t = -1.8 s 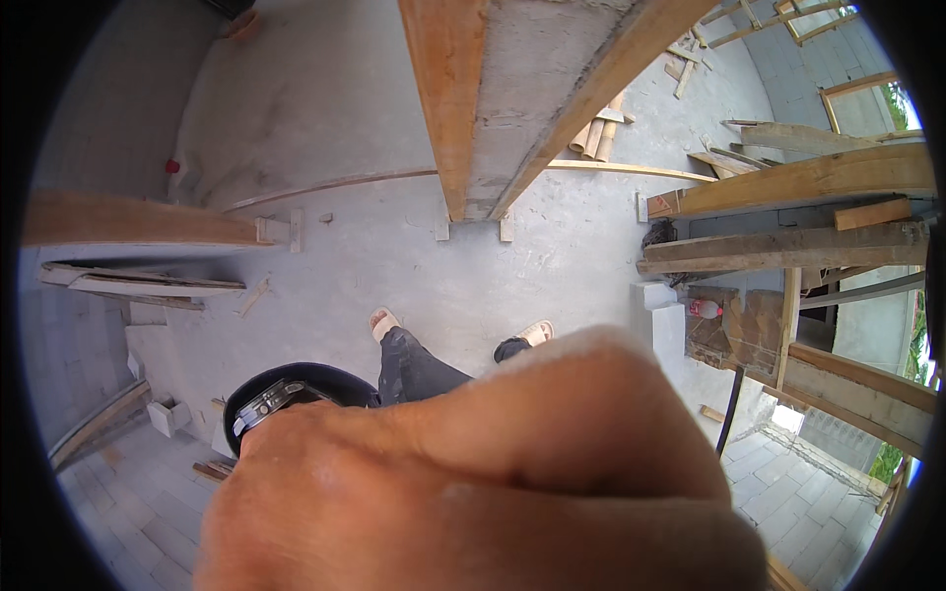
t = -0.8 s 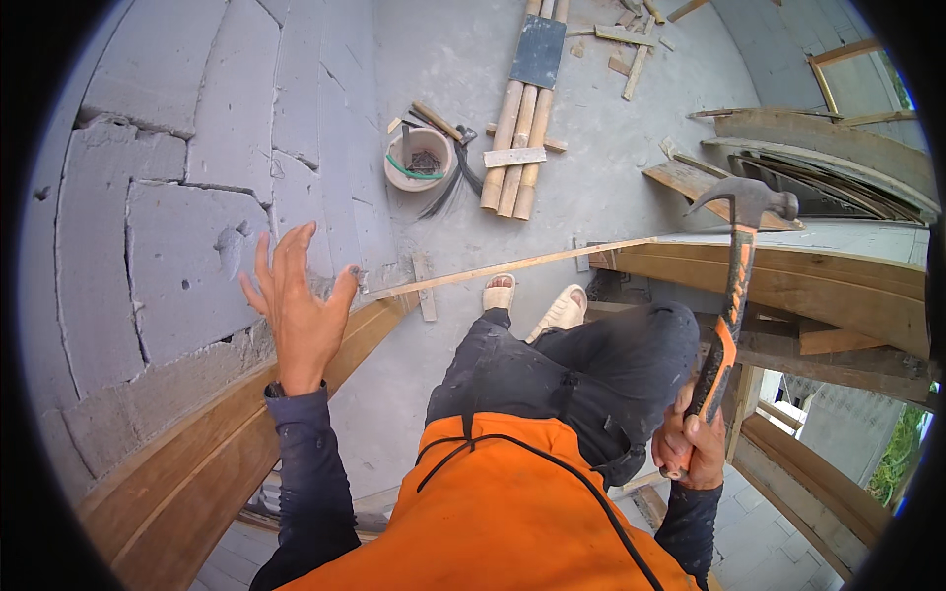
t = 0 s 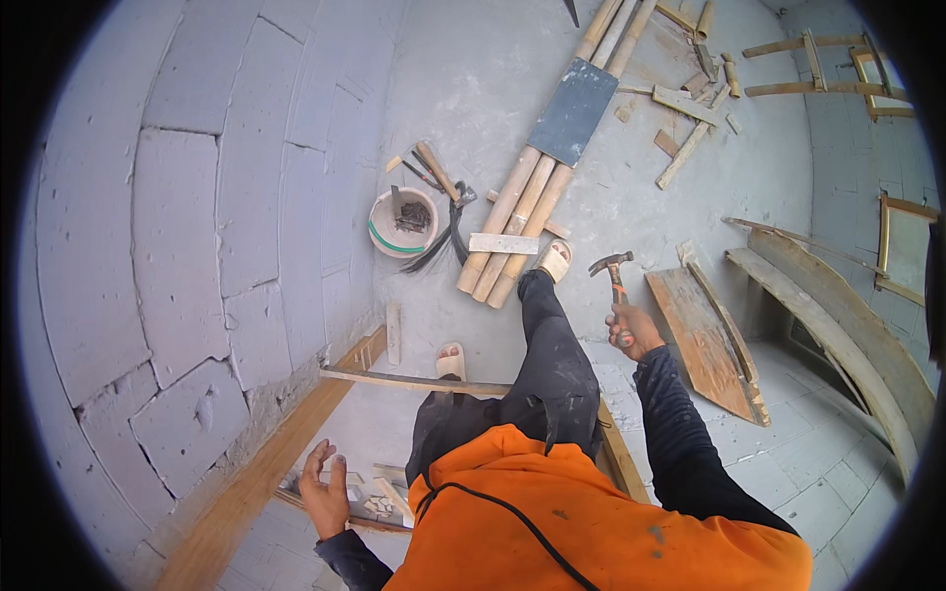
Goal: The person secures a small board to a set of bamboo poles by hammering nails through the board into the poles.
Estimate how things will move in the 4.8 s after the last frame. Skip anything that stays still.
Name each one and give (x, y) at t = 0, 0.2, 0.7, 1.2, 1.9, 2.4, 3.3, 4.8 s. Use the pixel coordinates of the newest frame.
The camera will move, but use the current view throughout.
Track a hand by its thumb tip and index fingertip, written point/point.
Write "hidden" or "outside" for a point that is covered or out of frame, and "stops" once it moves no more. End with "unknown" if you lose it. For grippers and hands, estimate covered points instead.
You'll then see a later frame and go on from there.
claw hammer with orange and black handle: (618, 293) (645, 326) (660, 298) (650, 218) (576, 124) (559, 149) (576, 121) (597, 97)
left hand: (338, 461)/(324, 444) (349, 428)/(335, 415) (368, 359)/(361, 358) outside outside (558, 123)/(574, 138) (541, 130)/(581, 144) (546, 102)/(586, 129)
right hand: (614, 310)/(613, 310) (639, 343)/(638, 346) (660, 314)/(657, 320) (641, 222)/(649, 237) (573, 137)/(574, 146) (555, 161)/(556, 172) (586, 138)/(578, 139) (605, 91)/(604, 94)

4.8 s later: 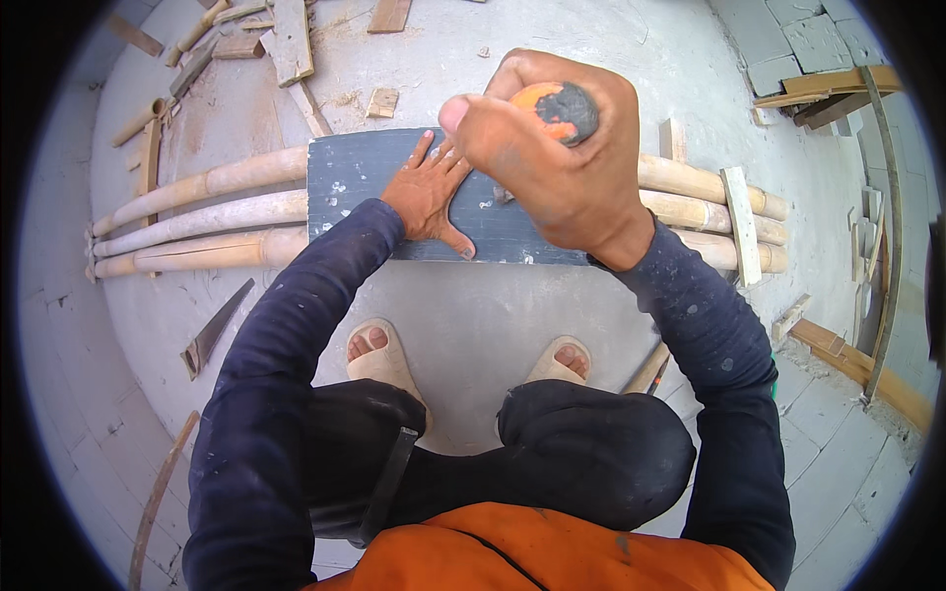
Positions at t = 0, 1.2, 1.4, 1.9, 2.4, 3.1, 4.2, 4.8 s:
claw hammer with orange and black handle: (540, 126) (698, 288) (680, 264) (379, 190) (248, 186) (282, 164) (283, 177) (265, 197)
left hand: (470, 265)/(477, 149) (605, 340)/(600, 321) (603, 331)/(585, 290) (384, 270)/(382, 243) (369, 292)/(361, 241) (365, 290)/(360, 241) (312, 263)/(286, 233) (342, 233)/(269, 215)
right hand: (485, 97)/(487, 101) (830, 293)/(806, 307) (829, 276)/(808, 287) outside/(608, 53) (290, 101)/(300, 133) (361, 106)/(369, 124) (359, 144)/(365, 145) (319, 194)/(349, 183)

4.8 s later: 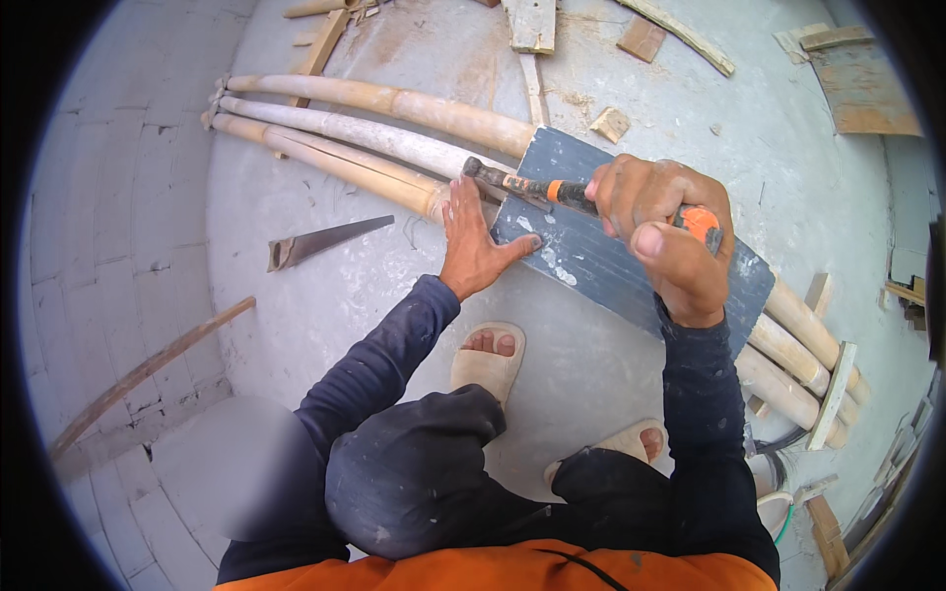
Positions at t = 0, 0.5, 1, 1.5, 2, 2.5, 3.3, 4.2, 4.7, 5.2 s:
claw hammer with orange and black handle: (565, 192) (427, 163) (429, 152) (400, 146) (396, 112) (777, 418) (753, 479) (798, 338) (755, 338) (786, 356)
left hand: (528, 232)/(458, 171) (544, 255)/(467, 189) (550, 249)/(462, 184) (555, 253)/(466, 183) (549, 248)/(474, 180) (635, 388)/(640, 389) (671, 412)/(668, 418) (700, 365)/(688, 361) (685, 335)/(680, 347) (677, 333)/(666, 354)
right hand: (648, 243)/(666, 244) (415, 132)/(447, 153) (355, 55)/(373, 71) (340, 72)/(353, 83) outside unknown

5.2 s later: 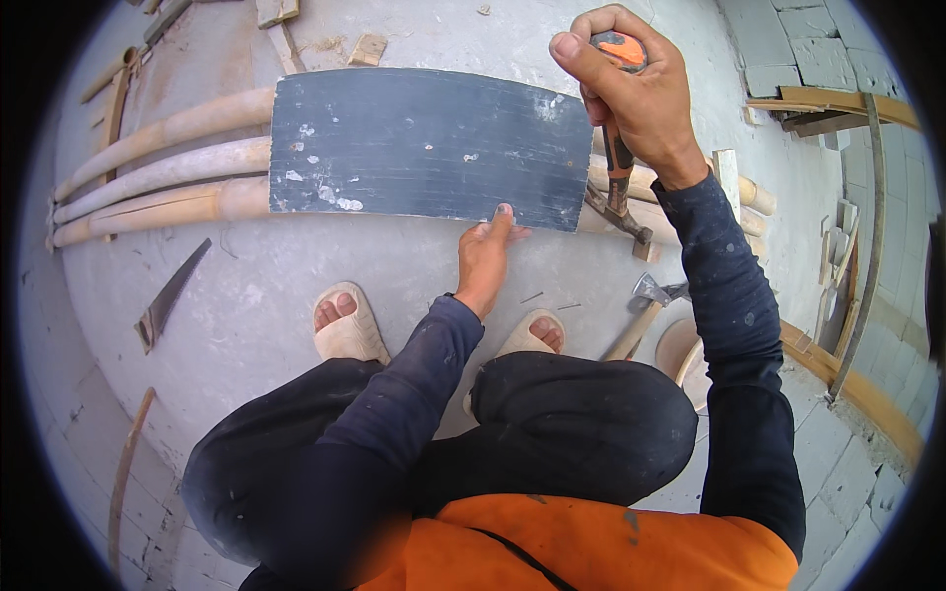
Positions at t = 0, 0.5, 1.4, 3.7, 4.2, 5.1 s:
claw hammer with orange and black handle: (618, 160) (638, 111) (694, 125) (562, 55) (619, 54) (646, 31)
left hand: (509, 209)/(512, 237) (521, 105)/(503, 78) (519, 89)/(512, 84) (471, 112)/(470, 86) (465, 102)/(468, 93) (466, 82)/(459, 89)
right hand: (546, 40)/(565, 50) outside/(554, 1) (709, 18)/(697, 58) (514, 34)/(531, 64) (567, 20)/(570, 48) outside/(593, 31)

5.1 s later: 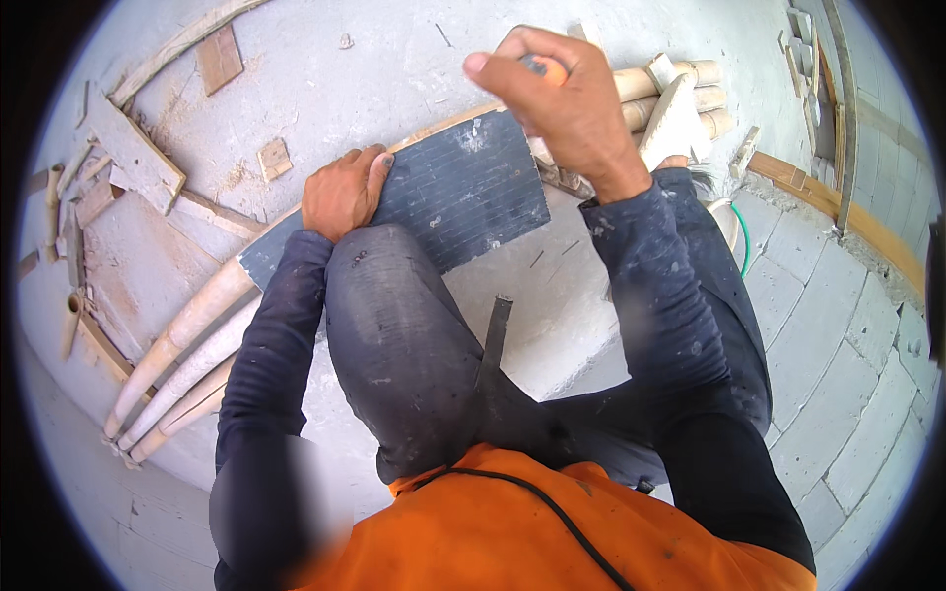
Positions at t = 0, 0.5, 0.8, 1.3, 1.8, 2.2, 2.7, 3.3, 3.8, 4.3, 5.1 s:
claw hammer with orange and black handle: (547, 81) (516, 211) (568, 80) (582, 185) (487, 127) (478, 114) (462, 129) (472, 139) (482, 128) (498, 148) (506, 125)
left hand: (384, 155)/(380, 153) (388, 161)/(386, 149) (395, 161)/(392, 147) (438, 153)/(415, 137) (427, 157)/(416, 127) (451, 158)/(464, 74) (516, 130)/(510, 106) (439, 193)/(468, 129) (531, 131)/(549, 131) (469, 227)/(480, 204) (595, 135)/(583, 141)
right hand: (474, 72)/(488, 101) (374, 252)/(395, 239) (493, 74)/(521, 96) (431, 219)/(455, 207) (374, 253)/(387, 236) (373, 246)/(391, 224) (551, 20)/(574, 22) (558, 79)/(561, 79) (556, 75)/(556, 76) (577, 78)/(569, 72) (566, 70)/(557, 69)

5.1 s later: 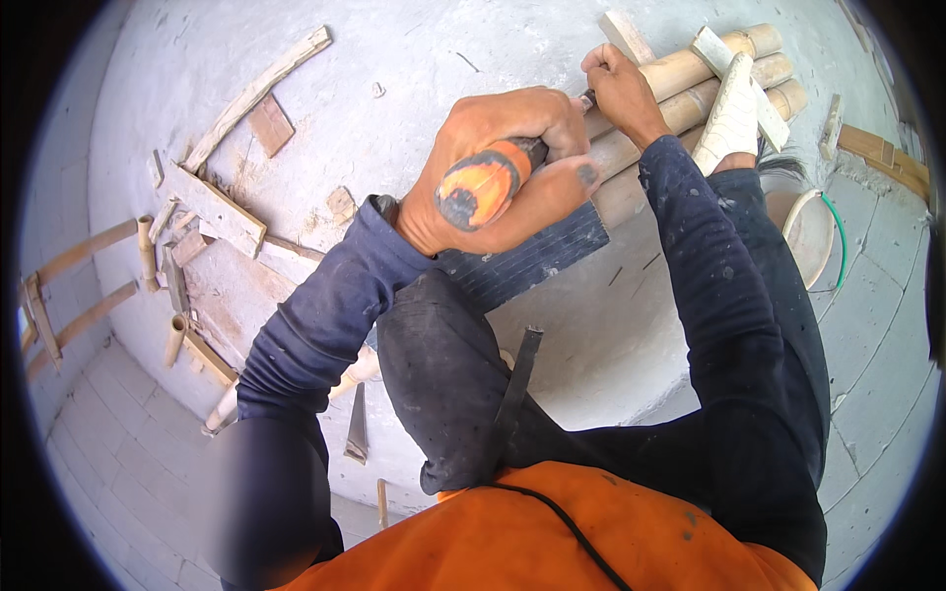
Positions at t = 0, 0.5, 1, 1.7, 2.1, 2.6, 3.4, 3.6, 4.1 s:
claw hammer with orange and black handle: (520, 155) (582, 237) (714, 91) (647, 174) (598, 111) (321, 290) (323, 284) (317, 291) (319, 303)
left hand: (570, 166)/(560, 175) (605, 231)/(587, 232) (698, 152)/(674, 141) (692, 275)/(684, 245) (480, 298)/(416, 235) (292, 309)/(288, 306) stops
right hand: (592, 70)/(587, 70) (599, 91)/(597, 66) (577, 104)/(564, 101) (622, 112)/(615, 120) (551, 59)/(547, 50) (331, 301)/(326, 275) (329, 297)/(326, 268) (327, 304)/(322, 277) (332, 336)/(328, 279)

